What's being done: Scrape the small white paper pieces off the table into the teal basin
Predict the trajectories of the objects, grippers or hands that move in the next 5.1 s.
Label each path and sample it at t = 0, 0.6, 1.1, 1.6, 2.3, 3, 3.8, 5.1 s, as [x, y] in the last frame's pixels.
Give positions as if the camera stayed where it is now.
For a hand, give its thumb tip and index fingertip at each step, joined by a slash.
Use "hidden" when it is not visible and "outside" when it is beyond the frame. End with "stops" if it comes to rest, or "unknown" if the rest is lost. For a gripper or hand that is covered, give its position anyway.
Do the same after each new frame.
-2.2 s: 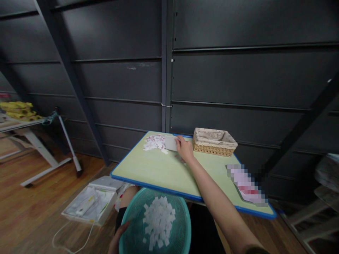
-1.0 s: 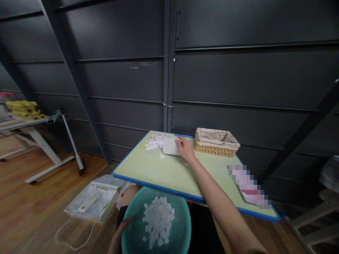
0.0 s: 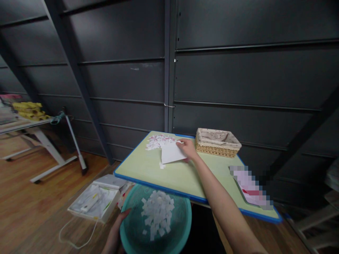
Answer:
white plastic scraper: [172, 153] [170, 161] [169, 163] [166, 168] [169, 144] stops
teal basin: [156, 220] [156, 220] [156, 221] [156, 221] [152, 223] stops
small white paper pieces: [162, 166] [161, 175] [159, 181] [157, 187] hidden hidden hidden hidden
right hand: [177, 144]/[175, 143] [174, 150]/[174, 154] [171, 153]/[172, 154] [167, 158]/[170, 161] [175, 143]/[175, 142] stops

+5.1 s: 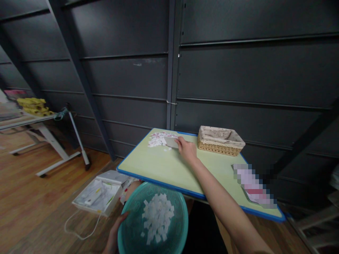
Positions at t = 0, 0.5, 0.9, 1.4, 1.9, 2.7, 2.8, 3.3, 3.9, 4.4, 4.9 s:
white plastic scraper: [172, 143] [173, 142] [173, 142] [171, 143] [170, 147] [167, 154] [168, 153] [164, 162] [175, 146] stops
small white paper pieces: [166, 150] [166, 150] [166, 150] [165, 152] [160, 157] [158, 167] [158, 167] [154, 181] hidden hidden hidden
left hand: [130, 214]/[133, 211] [128, 214]/[132, 209] [129, 214]/[130, 212] [130, 214]/[133, 211] [131, 216]/[132, 212] [131, 212]/[133, 207] [132, 211]/[134, 206] [131, 206]/[134, 203] [132, 213]/[133, 208] stops
right hand: [177, 141]/[178, 141] [180, 139]/[182, 138] [179, 139]/[180, 138] [179, 140]/[179, 137] [177, 140]/[177, 139] [172, 144]/[173, 146] [173, 144]/[174, 146] [166, 155]/[170, 156] [181, 138]/[181, 139] stops

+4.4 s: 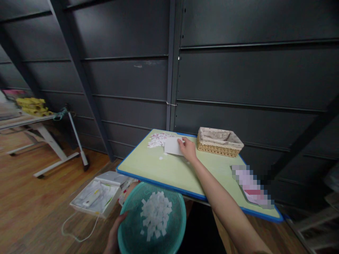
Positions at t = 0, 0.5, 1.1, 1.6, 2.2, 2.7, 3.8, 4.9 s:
white plastic scraper: [173, 146] [174, 148] [173, 152] [172, 152] [169, 156] stops
small white paper pieces: [161, 158] [161, 158] [160, 164] [160, 164] [160, 171] [162, 172] [161, 183] hidden
left hand: [131, 215]/[133, 209] [131, 215]/[133, 209] [130, 215]/[131, 210] [131, 215]/[133, 209] [131, 214]/[133, 209] [133, 211]/[135, 207] [133, 208]/[136, 204] [133, 207]/[137, 204]
right hand: [179, 140]/[179, 140] [179, 140]/[179, 142] [178, 142]/[179, 146] [178, 142]/[178, 146] [173, 146]/[175, 149] [174, 148]/[176, 150] [172, 146]/[175, 150] [175, 146]/[178, 150]

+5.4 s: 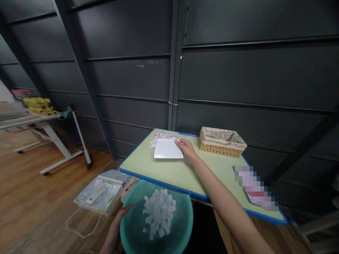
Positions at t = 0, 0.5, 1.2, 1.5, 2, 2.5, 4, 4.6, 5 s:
white plastic scraper: [167, 149] [178, 139] [181, 144] [186, 140] [179, 140] stops
left hand: [135, 207]/[137, 205] [132, 211]/[134, 206] stops
right hand: [175, 141]/[176, 145] [184, 140]/[186, 135] [188, 141]/[188, 134] [193, 137]/[193, 131] [185, 141]/[185, 133] stops

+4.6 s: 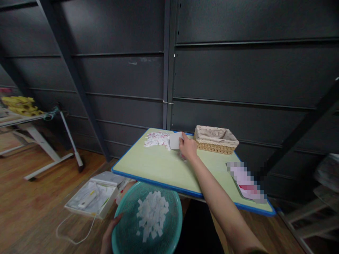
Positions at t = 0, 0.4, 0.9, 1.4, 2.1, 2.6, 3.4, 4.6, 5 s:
white plastic scraper: [176, 140] [175, 139] [174, 141] [172, 142] [173, 142] [173, 144] [166, 146] [169, 149] [168, 150]
small white paper pieces: [168, 149] [169, 148] [168, 150] [167, 153] [166, 155] [165, 155] [158, 161] [160, 163] [160, 164]
right hand: [181, 139]/[183, 133] [180, 139]/[181, 132] [180, 139]/[181, 133] [179, 139]/[180, 133] [180, 138]/[180, 133] [181, 140]/[181, 135] [173, 142]/[172, 137] stops

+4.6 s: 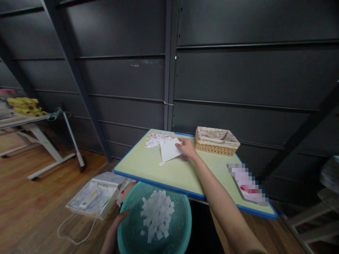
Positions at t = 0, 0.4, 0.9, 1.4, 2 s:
white plastic scraper: [170, 150] [169, 151] [169, 152] [162, 163] [162, 160]
small white paper pieces: [161, 164] [160, 165] [162, 164] [157, 181] hidden
right hand: [177, 145]/[174, 141] [175, 145]/[172, 141] [176, 146]/[174, 142] [166, 156]/[163, 154] [167, 151]/[165, 146]

